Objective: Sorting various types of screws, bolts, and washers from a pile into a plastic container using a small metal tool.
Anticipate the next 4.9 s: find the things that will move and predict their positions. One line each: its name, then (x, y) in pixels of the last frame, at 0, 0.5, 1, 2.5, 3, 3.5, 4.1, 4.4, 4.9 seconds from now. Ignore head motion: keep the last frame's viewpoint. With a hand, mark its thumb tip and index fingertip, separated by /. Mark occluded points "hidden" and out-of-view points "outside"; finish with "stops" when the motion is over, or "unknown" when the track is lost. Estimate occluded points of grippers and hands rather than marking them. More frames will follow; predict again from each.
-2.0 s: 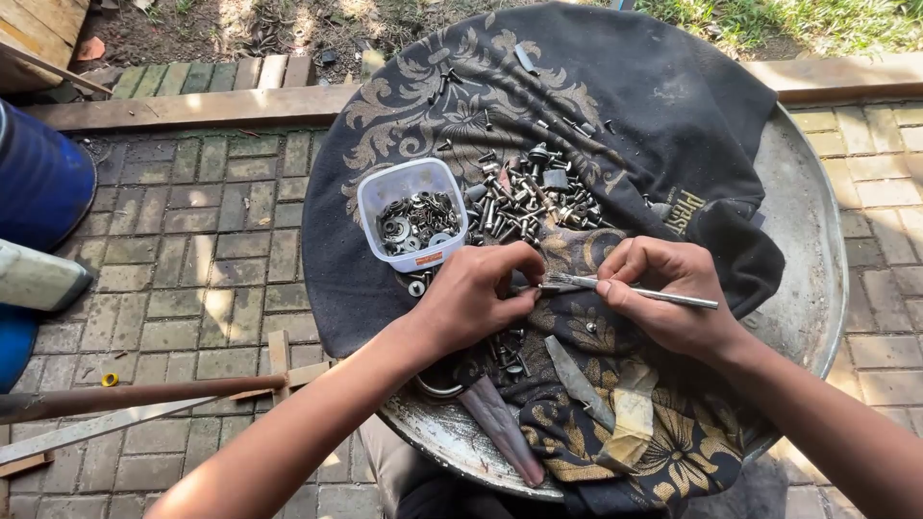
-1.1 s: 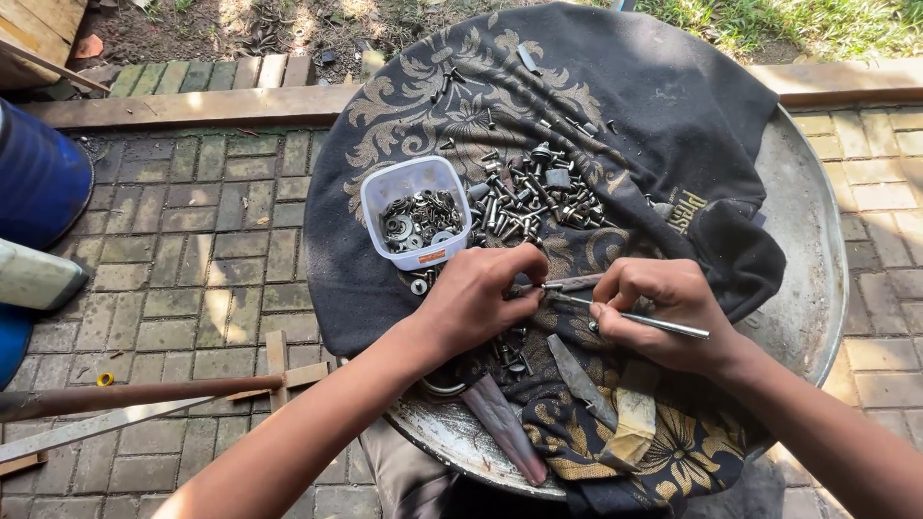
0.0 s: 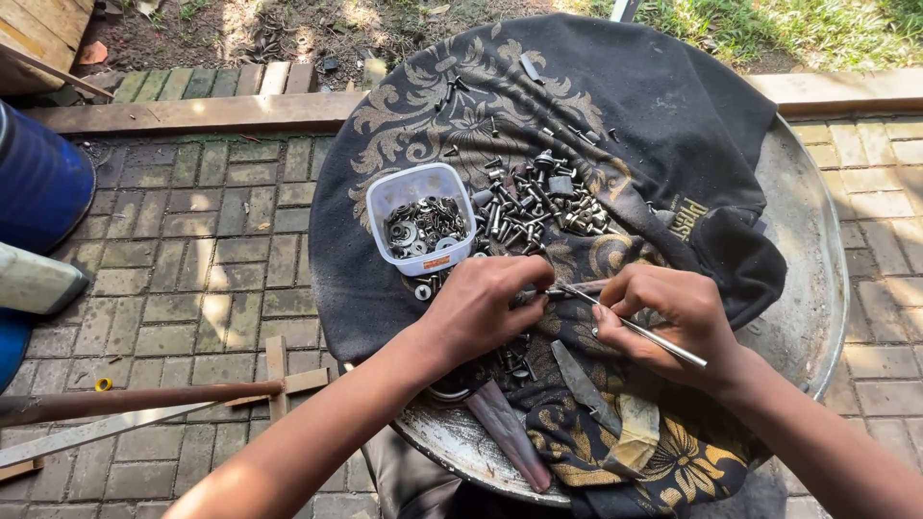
slim silver metal craft knife: (632, 326) (621, 334) (626, 303) (629, 331) (625, 332) (622, 340) (630, 337) stops
left hand: (541, 294)/(543, 291) (539, 297)/(560, 267) (536, 297)/(563, 263) (540, 293)/(555, 280) (539, 294)/(561, 278) (543, 292)/(556, 275) (542, 291)/(554, 279) (541, 285)/(561, 279) (546, 290)/(568, 268)
right hand: (594, 309)/(626, 324) (579, 322)/(610, 334) (577, 300)/(579, 300) (583, 315)/(598, 319) (578, 317)/(594, 320) (575, 322)/(588, 329) (579, 316)/(598, 327) stops

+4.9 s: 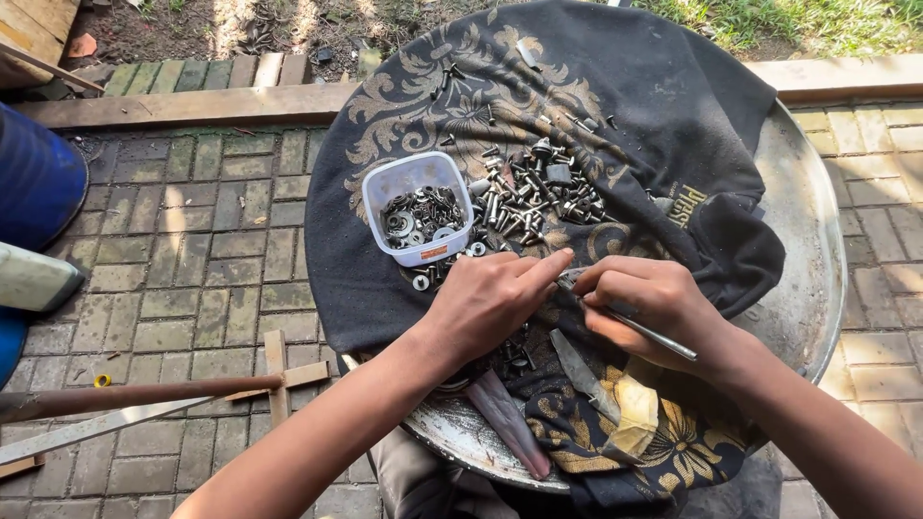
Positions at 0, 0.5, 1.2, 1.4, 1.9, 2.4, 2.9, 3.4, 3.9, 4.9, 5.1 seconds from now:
slim silver metal craft knife: (627, 320) (634, 307) (635, 302) (638, 299) (636, 308) (638, 305) (637, 305) (635, 314) (622, 319) stops
left hand: (545, 279)/(566, 257) (544, 284)/(540, 280) (553, 286)/(537, 278) (551, 284)/(544, 277) (551, 282)/(544, 281) (551, 286)/(540, 279) stops
right hand: (580, 306)/(600, 311) (582, 287)/(590, 289) (578, 283)/(592, 288) (582, 282)/(591, 288) (579, 288)/(595, 295) (586, 284)/(599, 292) (584, 281)/(594, 288) (580, 294)/(591, 301) (571, 297)/(589, 308) (580, 292)/(595, 307) (579, 291)/(595, 303)

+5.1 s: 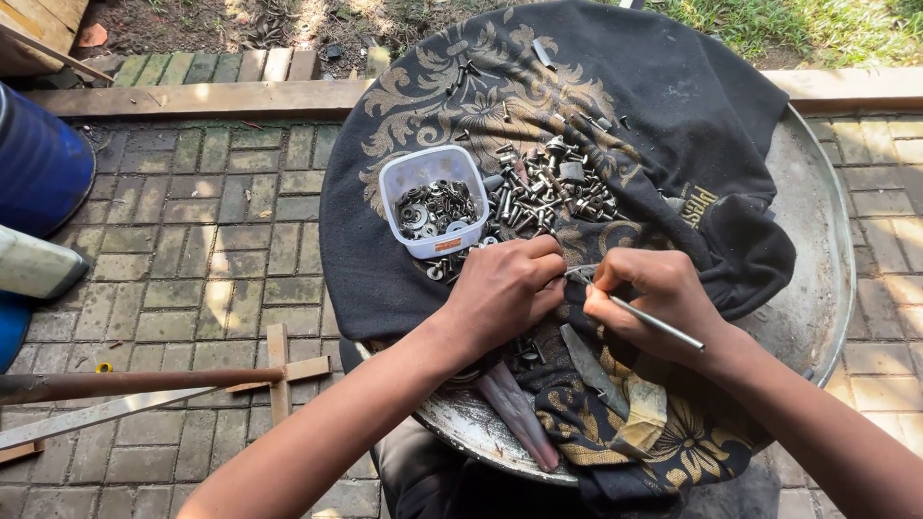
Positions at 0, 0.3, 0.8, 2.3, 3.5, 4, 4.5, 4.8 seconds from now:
slim silver metal craft knife: (639, 314) (638, 312) (642, 305) (656, 292) (655, 306) (649, 306) (652, 306) (657, 288)
right hand: (591, 287)/(606, 300) (590, 287)/(603, 292) (591, 288)/(590, 285) (599, 282)/(608, 283) (594, 288)/(610, 294) (590, 289)/(603, 295) (591, 289)/(602, 293) (603, 271)/(608, 270)

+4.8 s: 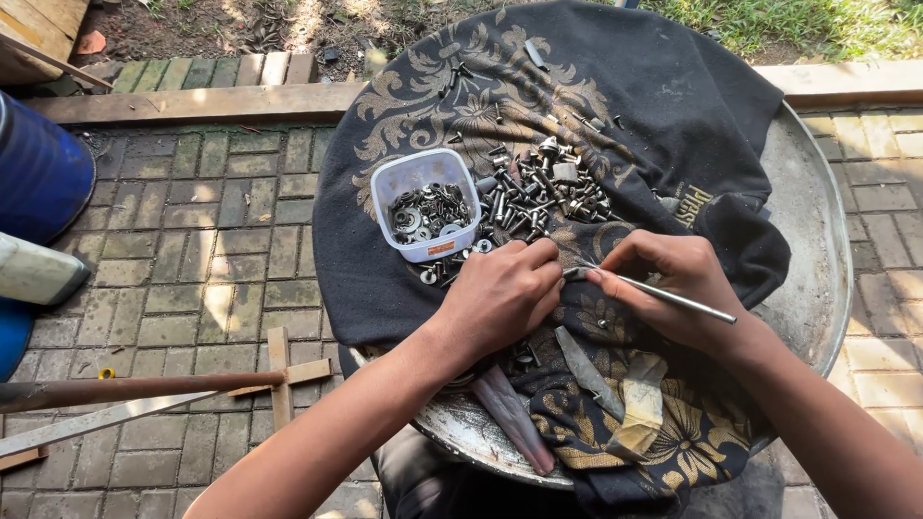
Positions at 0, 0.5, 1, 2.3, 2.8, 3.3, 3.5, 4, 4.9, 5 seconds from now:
slim silver metal craft knife: (653, 290) (654, 290) (656, 303) (646, 296) (652, 294) (651, 294) (649, 292) (642, 304) stops
right hand: (600, 273)/(605, 272) (598, 279)/(600, 278) (596, 294)/(610, 298) (591, 283)/(603, 288) (597, 284)/(603, 287) (595, 286)/(605, 299) (593, 279)/(601, 292) (587, 283)/(602, 297) (584, 289)/(598, 299) (585, 294)/(599, 302)

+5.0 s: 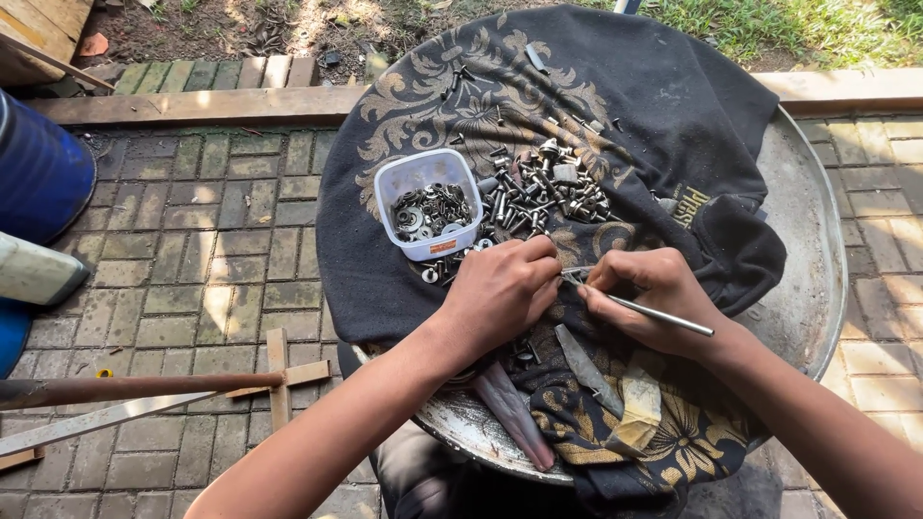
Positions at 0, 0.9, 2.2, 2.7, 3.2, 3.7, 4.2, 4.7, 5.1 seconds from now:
slim silver metal craft knife: (637, 307) (639, 307) (656, 306) (645, 314) (641, 319) (643, 316) (649, 306) (647, 304) (637, 329)
right hand: (584, 292)/(597, 300) (584, 289)/(597, 298) (597, 295)/(617, 307) (589, 292)/(603, 303) (585, 296)/(600, 306) (587, 301)/(605, 308) (594, 292)/(605, 298) (590, 282)/(602, 293) (579, 305)/(599, 314)

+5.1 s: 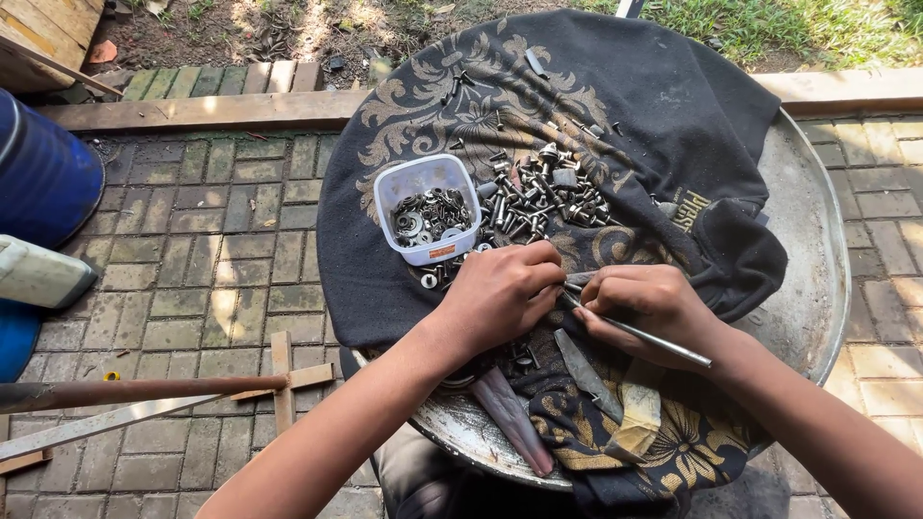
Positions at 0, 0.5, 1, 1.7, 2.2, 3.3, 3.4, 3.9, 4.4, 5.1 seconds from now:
slim silver metal craft knife: (636, 333) (644, 328) (650, 315) (635, 318) (634, 327) (626, 333) (635, 330) (624, 333) (623, 335) (637, 323)
right hand: (577, 309)/(598, 318) (583, 307)/(606, 320) (589, 286)/(607, 302) (585, 293)/(595, 300) (578, 303)/(597, 311) (576, 294)/(595, 312) (582, 287)/(599, 308) (579, 292)/(599, 310) (577, 300)/(599, 314) (583, 292)/(605, 310)

